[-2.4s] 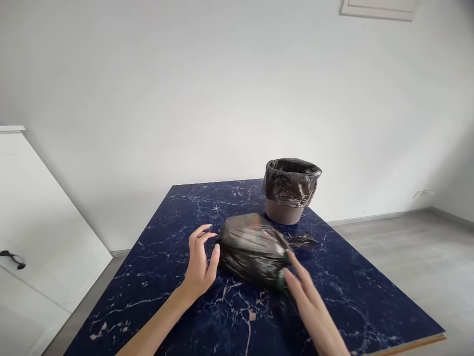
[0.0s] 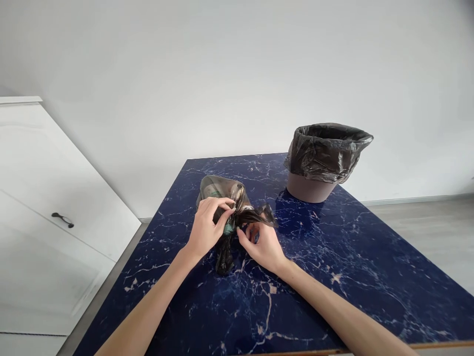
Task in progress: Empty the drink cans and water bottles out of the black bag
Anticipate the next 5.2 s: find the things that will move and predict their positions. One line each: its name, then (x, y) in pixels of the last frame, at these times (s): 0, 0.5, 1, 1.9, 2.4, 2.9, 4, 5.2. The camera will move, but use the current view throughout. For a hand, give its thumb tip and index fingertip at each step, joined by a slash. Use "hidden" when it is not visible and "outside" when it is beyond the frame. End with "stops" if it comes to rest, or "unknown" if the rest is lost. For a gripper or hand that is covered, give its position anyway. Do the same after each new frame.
black plastic bag: (226, 210) (228, 214) (226, 215) (218, 211) (202, 222) (202, 234) hidden (245, 249)
left hand: (232, 209)/(234, 204) (228, 205)/(226, 201) (214, 194)/(209, 191) (196, 186)/(193, 186) (176, 181)/(187, 193) (159, 208)/(154, 203) unknown
right hand: (238, 230)/(245, 231) (236, 232)/(237, 226) (242, 226)/(243, 227) (238, 234)/(235, 233) (224, 277)/(232, 267) (238, 278)/(238, 275) (272, 253)/(267, 246) (289, 201)/(294, 211)

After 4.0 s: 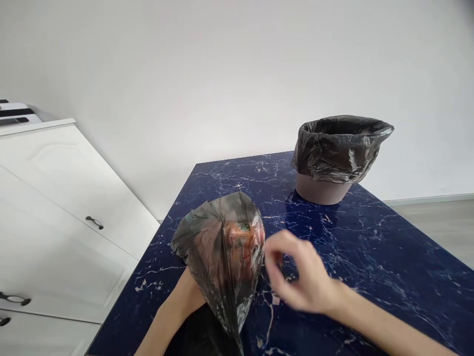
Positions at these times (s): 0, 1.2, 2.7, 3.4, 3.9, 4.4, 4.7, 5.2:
black plastic bag: hidden (245, 255) (245, 269) (253, 254) (244, 262) (244, 267) (245, 268) (252, 260)
orange soda can: hidden (243, 265) (166, 229) stops
orange soda can: hidden hidden (276, 240) (276, 240) (205, 246) (164, 250) (145, 252) (148, 253)
right hand: (268, 263)/(260, 256) (293, 205)/(300, 215) (296, 204)/(304, 215) stops

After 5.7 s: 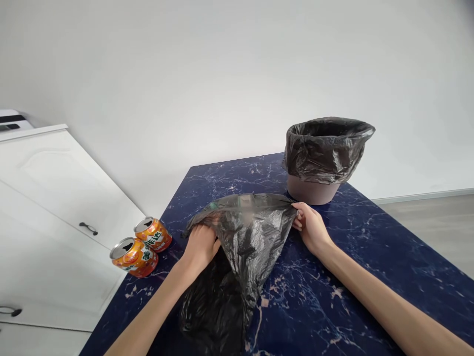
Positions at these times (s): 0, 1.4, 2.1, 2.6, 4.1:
black plastic bag: (233, 259) (257, 265) (257, 266) (260, 255) (252, 242)
right hand: (291, 203)/(301, 216) (307, 199)/(319, 210) stops

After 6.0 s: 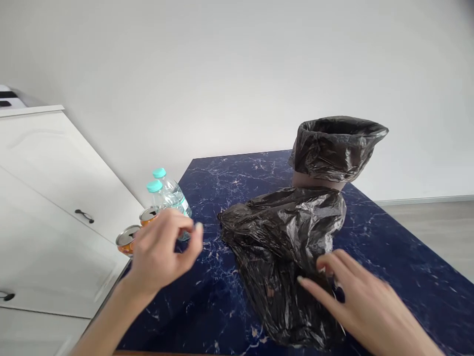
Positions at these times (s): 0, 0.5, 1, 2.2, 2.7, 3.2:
black plastic bag: (285, 255) (285, 263) (276, 269) (271, 267) (274, 271) (274, 247)
left hand: (194, 224)/(188, 233) (270, 243)/(267, 223) (266, 270)/(266, 233) (240, 296)/(254, 262) (218, 320)/(245, 314) (216, 211)/(213, 208)

